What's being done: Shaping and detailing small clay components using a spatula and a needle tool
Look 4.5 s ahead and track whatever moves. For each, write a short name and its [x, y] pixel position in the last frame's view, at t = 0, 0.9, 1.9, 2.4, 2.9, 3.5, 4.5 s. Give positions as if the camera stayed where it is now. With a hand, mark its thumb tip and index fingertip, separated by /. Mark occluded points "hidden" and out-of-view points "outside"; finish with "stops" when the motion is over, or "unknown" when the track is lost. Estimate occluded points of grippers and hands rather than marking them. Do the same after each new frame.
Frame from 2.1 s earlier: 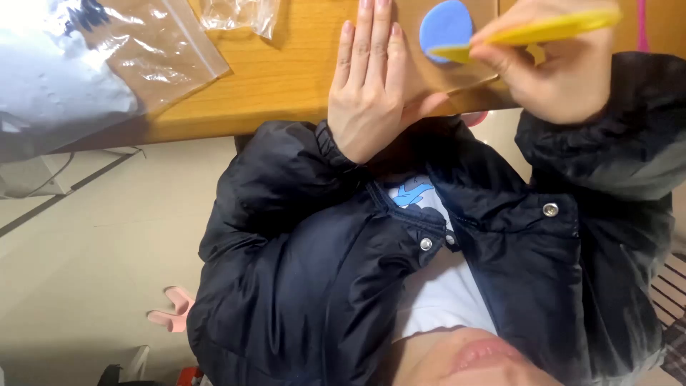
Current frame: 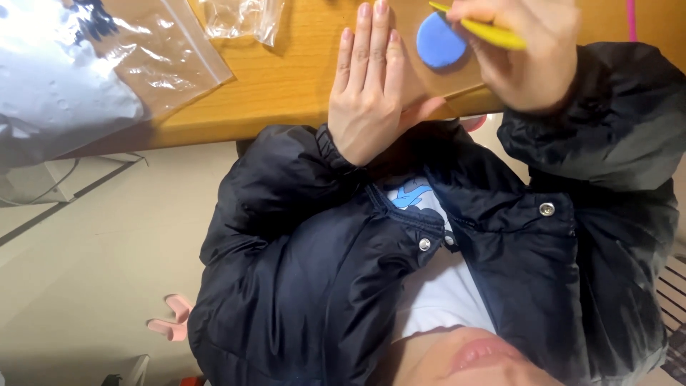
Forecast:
yellow plastic spatula: [480, 28] [525, 77] [492, 73] [525, 3] [550, 34] [535, 57] [525, 34]
left hand: [453, 99]/[394, 34] [452, 100]/[394, 34] [450, 98]/[395, 32] [451, 97]/[394, 27] [455, 110]/[462, 52] [441, 116]/[460, 35] [441, 112]/[466, 40]
right hand: [452, 22]/[451, 16] [509, 49]/[506, 46] [446, 60]/[450, 34] [473, 25]/[472, 29] [578, 7]/[531, 29] [460, 51]/[523, 46] [449, 32]/[484, 41]

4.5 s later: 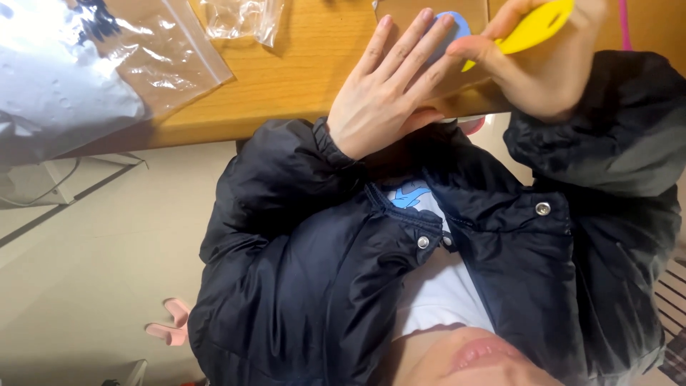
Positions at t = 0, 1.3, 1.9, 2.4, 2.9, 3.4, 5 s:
flat blue clay disc: [447, 36] [445, 35] [434, 46] [426, 37] [426, 38] [425, 38] [418, 22]
yellow plastic spatula: [520, 36] [501, 12] outside [485, 6] [468, 21] [470, 22] hidden
left hand: [440, 113]/[463, 42] [436, 114]/[459, 40] [442, 93]/[444, 55] [441, 80]/[432, 49] [434, 76]/[442, 47] [425, 70]/[444, 50] [417, 11]/[408, 2]
right hand: [446, 35]/[481, 44] [454, 7]/[466, 8] outside unknown

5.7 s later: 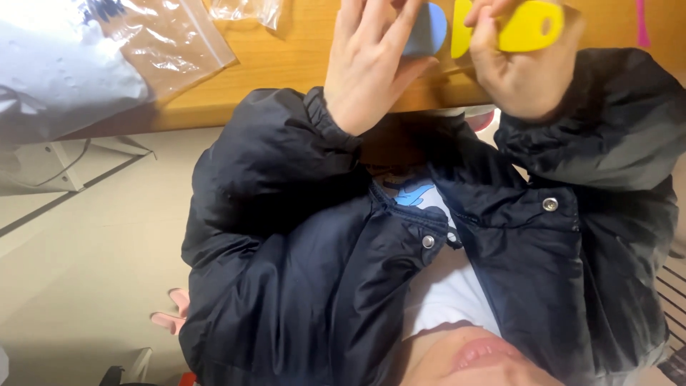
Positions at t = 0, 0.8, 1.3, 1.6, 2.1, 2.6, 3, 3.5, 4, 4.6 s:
flat blue clay disc: [424, 29] [419, 31] [398, 18] [421, 6] outside outside outside outside outside outside
yellow plastic spatula: [507, 27] [476, 42] [458, 51] [459, 25] stops
left hand: [430, 60]/outside [427, 60]/outside [411, 36]/outside [409, 6]/outside outside outside outside outside outside outside

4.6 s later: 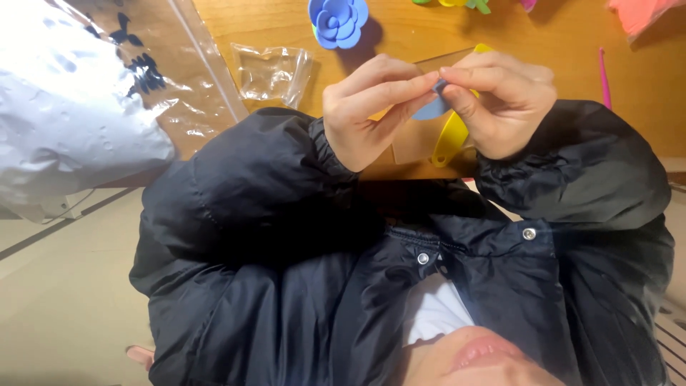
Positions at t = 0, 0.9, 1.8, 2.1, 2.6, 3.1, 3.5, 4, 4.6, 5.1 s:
flat blue clay disc: [433, 102] [429, 104] [432, 102] [436, 92] [442, 90] [427, 99] [433, 99] [436, 97] [446, 82] [448, 86]
left hand: [429, 95]/[436, 77] [428, 90]/[435, 77] [428, 93]/[434, 80] [427, 89]/[434, 65] [434, 96]/[434, 74] [430, 88]/[436, 73] [428, 89]/[436, 69] [428, 90]/[436, 67] [424, 87]/[431, 58] [436, 98]/[442, 64]
right hand: [444, 85]/[443, 73] [433, 97]/[436, 78] [438, 89]/[443, 75] [449, 85]/[448, 70] [449, 86]/[456, 69] [439, 88]/[429, 66] [449, 89]/[442, 66] [447, 88]/[440, 59] [446, 89]/[455, 50] [443, 90]/[450, 62]

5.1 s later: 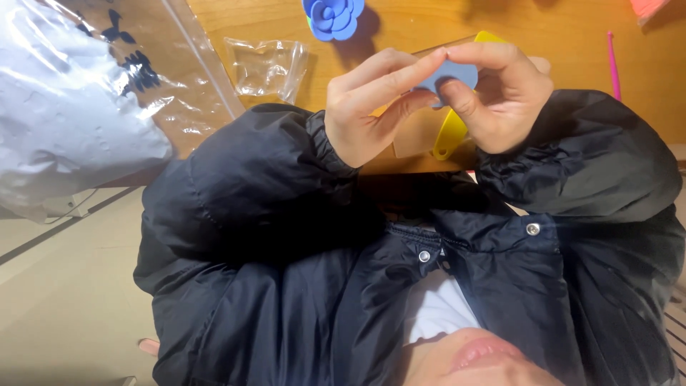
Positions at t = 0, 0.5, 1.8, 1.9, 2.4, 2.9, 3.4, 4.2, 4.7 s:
flat blue clay disc: [447, 78] [437, 81] [440, 84] [439, 87] [435, 93] [430, 91] [434, 81] [439, 80] [433, 76]
left hand: [435, 91]/[440, 56] [422, 76]/[432, 56] [433, 83]/[434, 69] [433, 83]/[433, 72] [434, 87]/[432, 76] [429, 76]/[430, 68] [432, 81]/[426, 62] [432, 80]/[431, 69] [422, 72]/[422, 60]
right hand: [443, 82]/[450, 52] [445, 80]/[450, 60] [459, 78]/[443, 62] [455, 75]/[445, 65] [450, 74]/[448, 67] [453, 69]/[440, 69] [465, 66]/[453, 55] [464, 71]/[449, 51] [460, 76]/[450, 51]

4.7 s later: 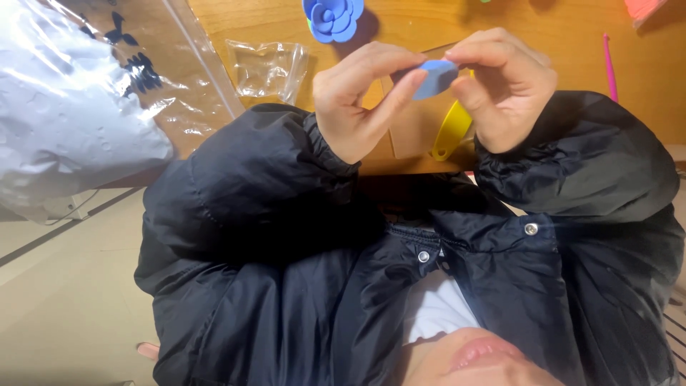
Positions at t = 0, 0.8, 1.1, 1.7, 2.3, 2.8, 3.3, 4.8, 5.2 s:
left hand: [420, 74]/[419, 63] [425, 77]/[430, 61] [423, 80]/[429, 64] [425, 78]/[425, 68] [430, 82]/[430, 72] [428, 81]/[428, 57] [427, 78]/[430, 56] [427, 73]/[432, 69] [430, 80]/[431, 80]
right hand: [457, 79]/[447, 54] [444, 71]/[450, 55] [444, 69]/[442, 60] [440, 71]/[445, 62] [442, 74]/[437, 60] [446, 67]/[445, 60] [442, 70]/[444, 58] [442, 74]/[446, 61] [431, 76]/[436, 66]

